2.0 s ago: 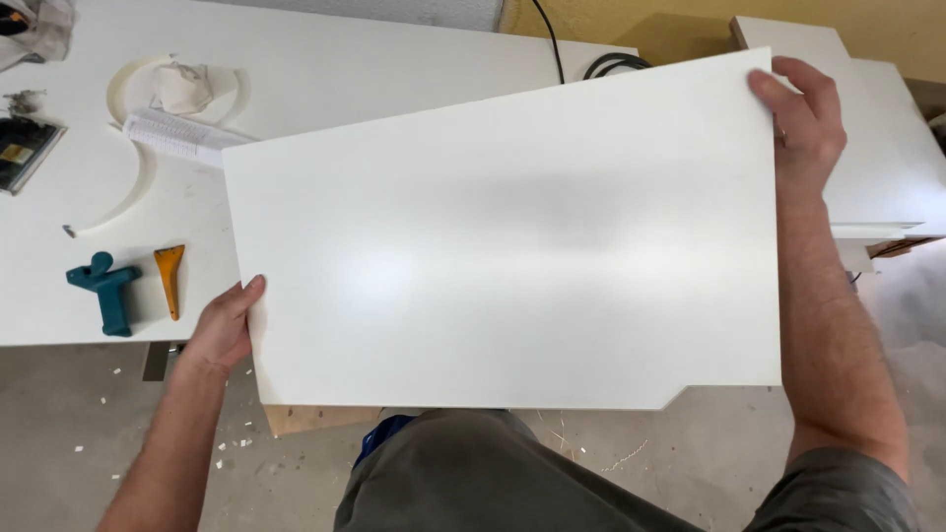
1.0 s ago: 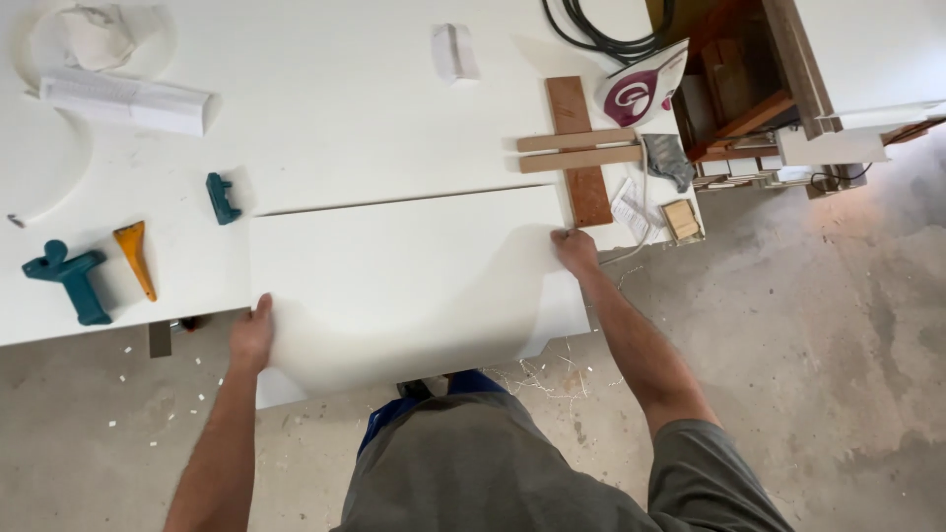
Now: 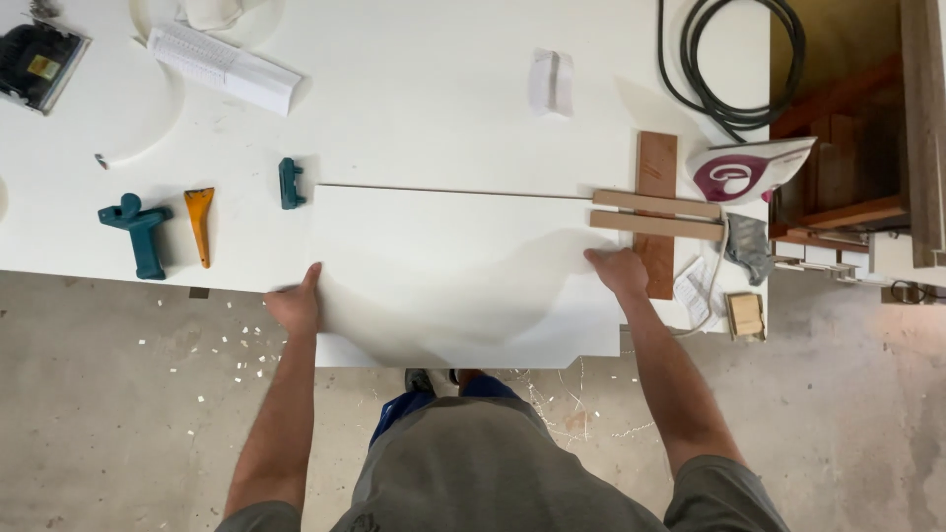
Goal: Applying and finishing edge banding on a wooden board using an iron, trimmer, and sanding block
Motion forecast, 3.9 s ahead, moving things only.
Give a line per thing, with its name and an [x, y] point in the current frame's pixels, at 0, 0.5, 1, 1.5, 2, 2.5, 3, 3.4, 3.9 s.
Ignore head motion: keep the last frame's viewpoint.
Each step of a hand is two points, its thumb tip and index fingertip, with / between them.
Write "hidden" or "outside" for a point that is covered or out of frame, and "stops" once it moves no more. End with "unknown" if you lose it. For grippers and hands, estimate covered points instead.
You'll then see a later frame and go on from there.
white notched board: [461, 276] [430, 280] stops
orange blade scraper: [200, 220] [200, 220] [196, 215] [325, 400] [251, 394] [256, 364] stops
left hand: [322, 262]/[285, 285] [273, 261]/[250, 278] [202, 246]/[195, 238] [294, 359]/[306, 344] [384, 293]/[402, 260] stops
right hand: [580, 253]/[615, 263] [572, 259]/[576, 263] [282, 328]/[280, 337] [329, 400]/[325, 392] [258, 392]/[256, 381] [264, 364]/[261, 356] [268, 360]/[262, 356] [272, 357]/[265, 353] [269, 365]/[261, 360]

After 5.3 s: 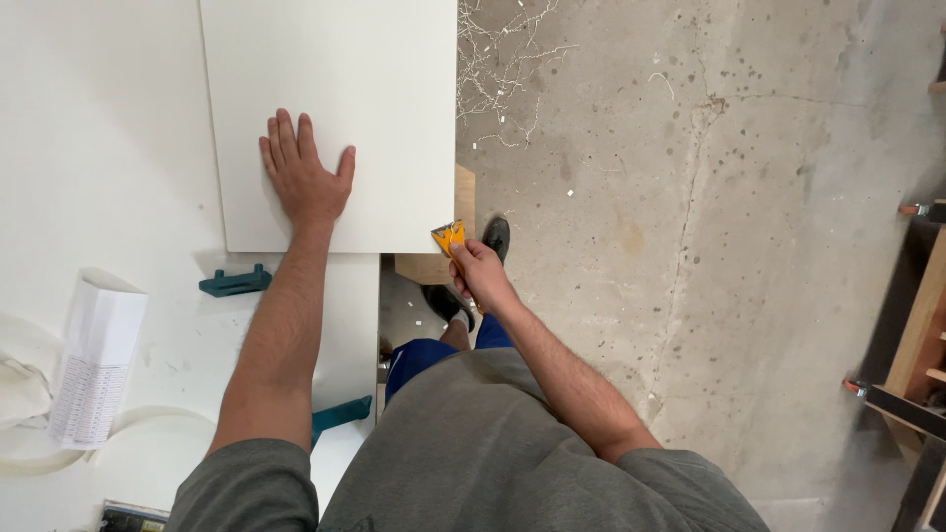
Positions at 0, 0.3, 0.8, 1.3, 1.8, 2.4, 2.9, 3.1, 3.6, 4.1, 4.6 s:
orange blade scraper: [454, 247] [454, 234] [456, 211] [460, 178] [459, 145] [463, 103] [467, 62] [469, 47] [471, 5] outside outside
right hand: [455, 245]/[447, 254] [456, 234]/[449, 243] [459, 206]/[453, 217] [461, 175]/[455, 186] [462, 141]/[454, 155] [463, 96]/[457, 112] [465, 48]/[460, 66] [467, 30]/[462, 50] outside/[463, 11] outside outside

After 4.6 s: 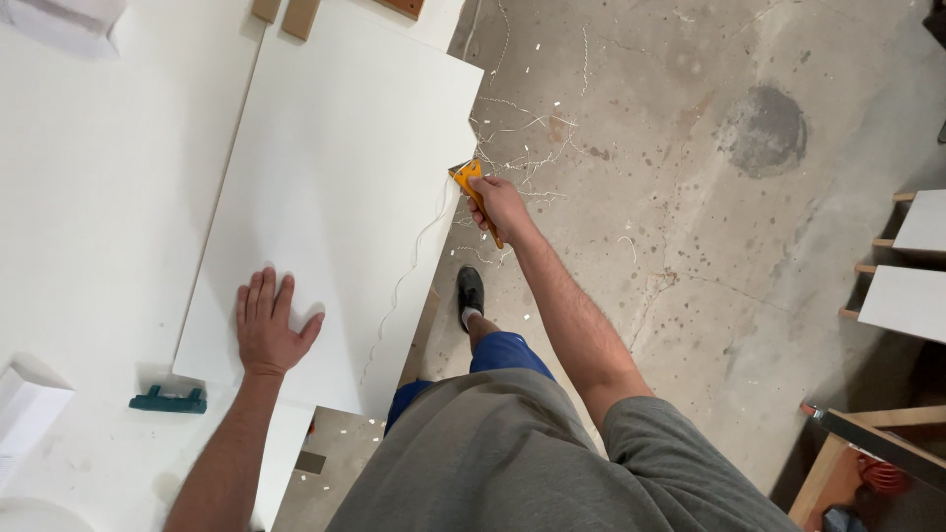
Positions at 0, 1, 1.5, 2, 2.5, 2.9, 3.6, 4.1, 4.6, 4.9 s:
orange blade scraper: [473, 188] [484, 171] [488, 165] [491, 155] [477, 147] [474, 150] [471, 149] [472, 134] [476, 118] [478, 110]
right hand: [473, 177]/[466, 189] [481, 161]/[476, 173] [483, 157]/[482, 170] [487, 151]/[488, 163] [473, 138]/[472, 154] [471, 138]/[468, 153] [468, 130]/[462, 147] [471, 116]/[465, 131] [475, 99]/[467, 116] [477, 94]/[469, 112]

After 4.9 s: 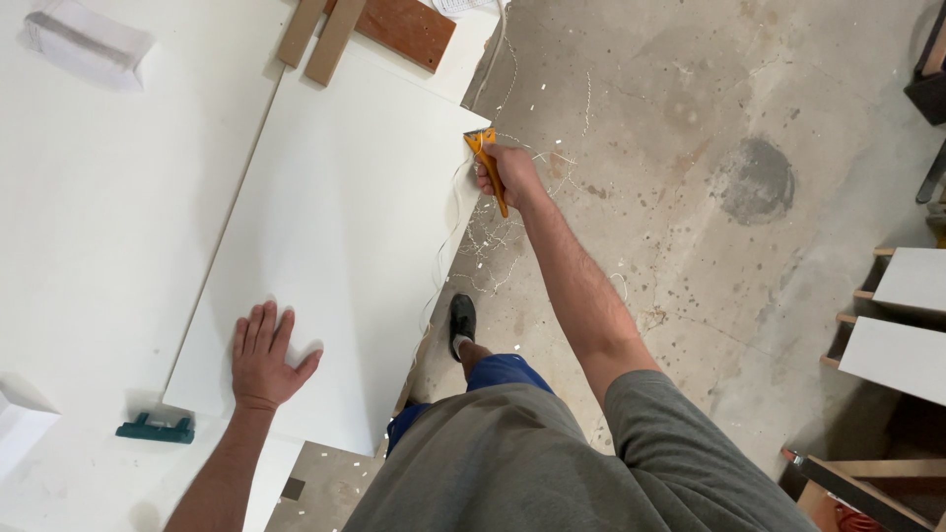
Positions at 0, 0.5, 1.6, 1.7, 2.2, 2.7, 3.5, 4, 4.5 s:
orange blade scraper: [486, 158] [487, 153] [560, 298] [553, 315] [484, 444] [495, 460] [161, 488] hidden hidden
wooden sanding block: hidden hidden hidden hidden hidden hidden outside outside [553, 149]
left hand: [318, 348]/[292, 312] [317, 347]/[291, 311] [317, 339]/[291, 310] [316, 338]/[290, 310] [463, 430]/[462, 402] [436, 460]/[424, 456] [176, 472]/[162, 488] unknown
right hand: [486, 143]/[478, 159] [485, 137]/[479, 155] [545, 310]/[553, 303] [539, 325]/[545, 319] [479, 451]/[478, 444] [493, 472]/[489, 450] [505, 120]/[502, 112] outside [569, 124]/[543, 89]

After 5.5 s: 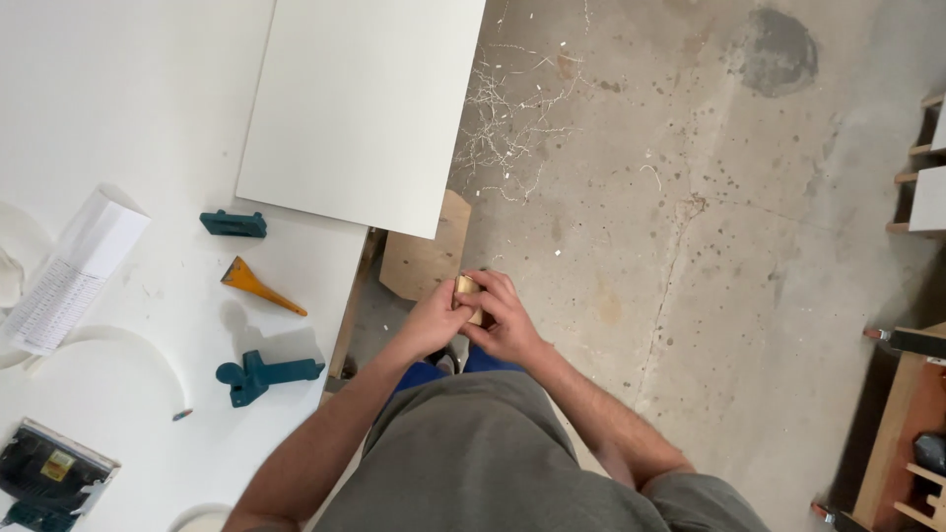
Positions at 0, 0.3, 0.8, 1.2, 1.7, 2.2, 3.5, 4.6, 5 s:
wooden sanding block: [470, 297] [470, 246] [443, 211] [445, 159] [454, 125] [446, 148] [466, 49] [454, 108] [471, 42]
left hand: [476, 303]/[472, 295] [413, 161]/[385, 129] [402, 109]/[364, 69] [400, 109]/[365, 67] [401, 112]/[366, 69] [401, 112]/[367, 68] [400, 119]/[364, 68] [400, 120]/[367, 68] outside
right hand: [455, 320]/[457, 293] [460, 267]/[465, 246] [433, 249]/[438, 236] [436, 198]/[439, 185] [442, 171]/[443, 159] [434, 189]/[436, 173] [456, 92]/[457, 77] [439, 156]/[443, 140] [455, 103]/[458, 87]

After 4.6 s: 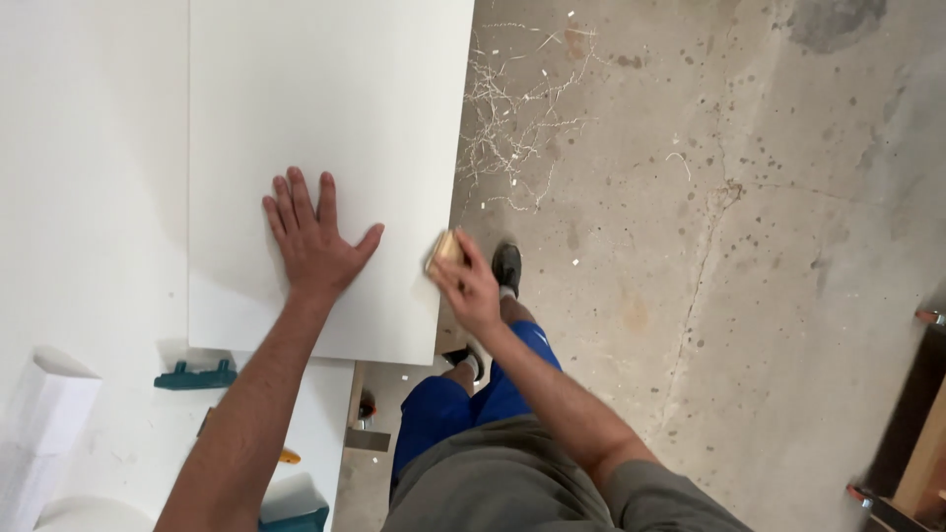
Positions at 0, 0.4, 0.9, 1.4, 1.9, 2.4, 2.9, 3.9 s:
wooden sanding block: [446, 256] [458, 192] [467, 93] [467, 33] [474, 31] [477, 32] [468, 11] outside
left hand: [381, 221]/[327, 169] [390, 5]/outside outside [399, 7]/outside [398, 4]/outside [398, 8]/outside [397, 4]/outside outside
right hand: [434, 265]/[437, 248] [448, 197]/[451, 178] [455, 113]/[458, 93] [457, 67]/[456, 42] [456, 75]/[463, 47] [468, 58]/[471, 36] [452, 49]/[454, 22] [509, 27]/[497, 3]

